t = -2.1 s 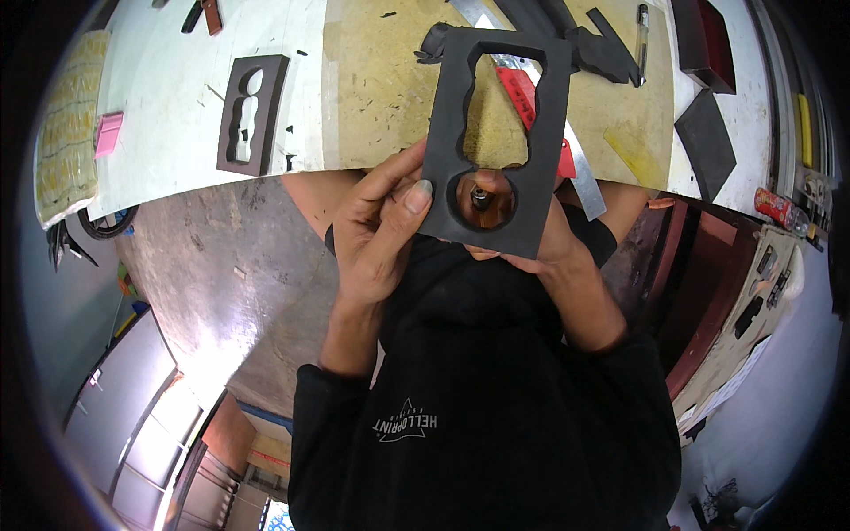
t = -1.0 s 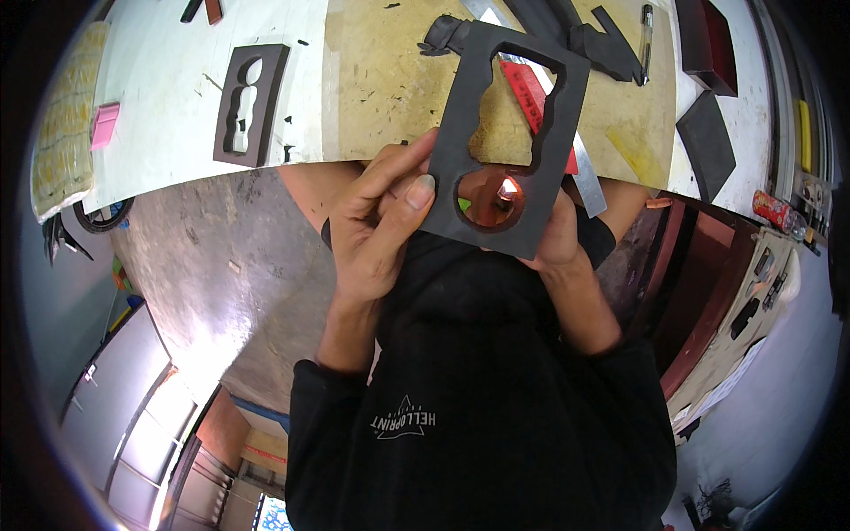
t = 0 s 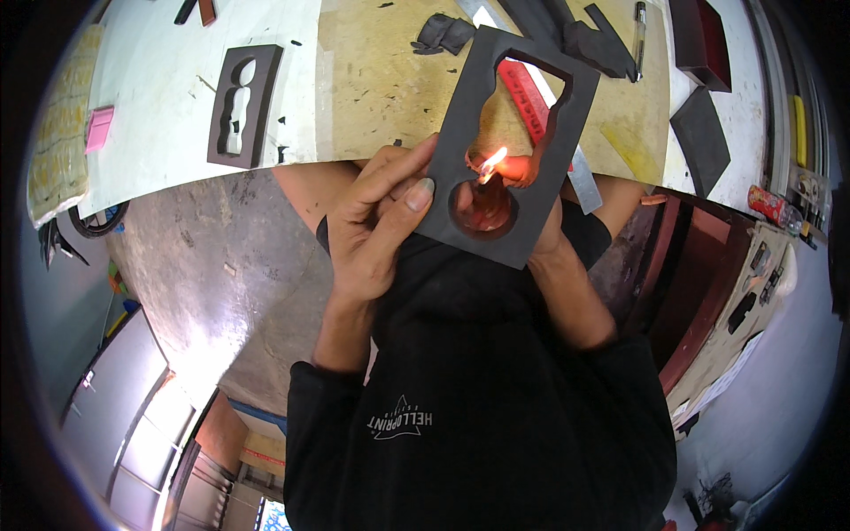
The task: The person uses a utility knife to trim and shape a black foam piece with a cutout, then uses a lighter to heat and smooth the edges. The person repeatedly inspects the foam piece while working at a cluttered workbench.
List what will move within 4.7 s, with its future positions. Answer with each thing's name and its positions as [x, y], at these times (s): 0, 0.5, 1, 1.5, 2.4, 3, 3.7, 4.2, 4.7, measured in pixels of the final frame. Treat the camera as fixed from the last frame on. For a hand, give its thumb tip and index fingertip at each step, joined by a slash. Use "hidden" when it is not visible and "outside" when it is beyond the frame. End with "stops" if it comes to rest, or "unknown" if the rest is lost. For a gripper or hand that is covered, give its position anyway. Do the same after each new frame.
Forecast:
black foam piece with cutout: [507, 143] [508, 183] [504, 194] [503, 196] [503, 199] stops
amber lighter with metal top: [483, 190] [490, 194] [498, 185] [492, 192] [486, 203] [535, 201] [546, 191] [494, 200] [495, 195]
left hand: [428, 192]/[433, 138] [424, 190]/[440, 157] [418, 195]/[436, 163] [418, 199]/[436, 167] [416, 206]/[432, 168] [412, 217]/[429, 173] stops
right hand: [507, 154]/[458, 169] [492, 156]/[456, 186] [507, 146]/[470, 178] [499, 157]/[471, 191] [491, 178]/[459, 197] [567, 184]/[511, 206] [583, 184]/[521, 200] [507, 169]/[464, 195] [502, 150]/[464, 197]

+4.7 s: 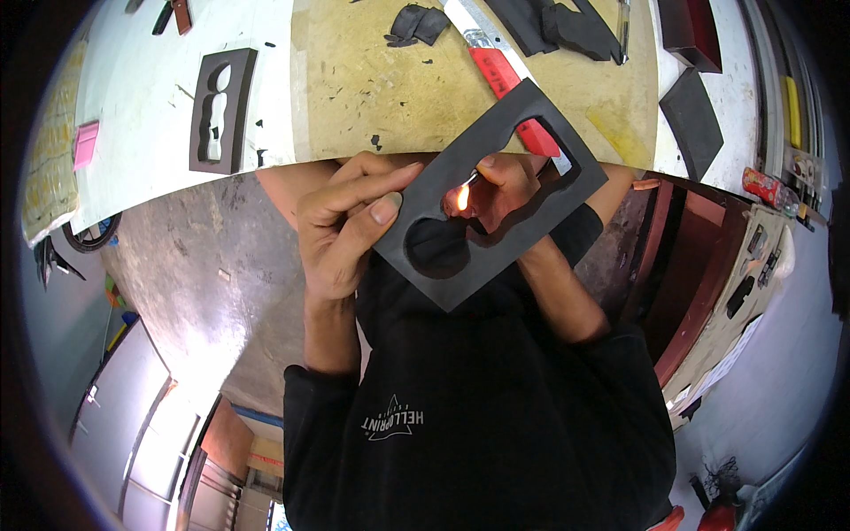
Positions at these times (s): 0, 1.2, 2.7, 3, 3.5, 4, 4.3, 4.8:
black foam piece with cutout: [489, 194] [504, 189] [445, 124] [419, 119] [397, 134] [398, 133] [414, 98] [472, 194]
amber lighter with metal top: [477, 187] [537, 136] [557, 181] [558, 184] [544, 173] [546, 169] [533, 153] [481, 190]
left hand: [390, 211]/[409, 168] [399, 199]/[428, 173] [404, 209]/[365, 136] [403, 216]/[376, 142] [364, 249]/[413, 149] [411, 267]/[424, 135] [424, 220]/[382, 161] [401, 204]/[402, 217]
right hand: [481, 140]/[444, 191] [486, 153]/[507, 124] [510, 195]/[509, 149] [507, 196]/[509, 156] [496, 191]/[488, 157] [501, 185]/[490, 155] [489, 170]/[489, 134] [507, 163]/[452, 173]

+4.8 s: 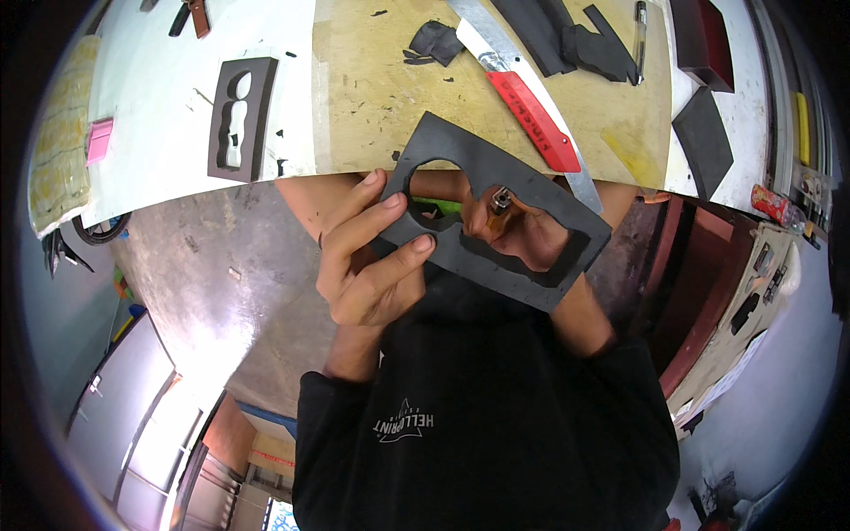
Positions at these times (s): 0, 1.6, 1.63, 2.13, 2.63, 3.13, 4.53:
black foam piece with cutout: [491, 215] [493, 231] [493, 232] [471, 221] [464, 226] [456, 222] [454, 251]
amber lighter with metal top: [499, 208] [491, 209] [498, 211] [592, 231] [561, 245] [533, 251] [567, 239]
left hand: [422, 221]/[424, 236] [405, 215]/[408, 222] [404, 214]/[406, 219] [415, 231]/[395, 162] [432, 217]/[430, 154] [428, 216]/[424, 161] [422, 237]/[425, 181]
right hand: [525, 184]/[471, 191] [520, 168]/[463, 203] [537, 165]/[473, 198] [534, 240]/[538, 200] [512, 248]/[513, 219] [494, 253]/[494, 224] [505, 255]/[510, 224]

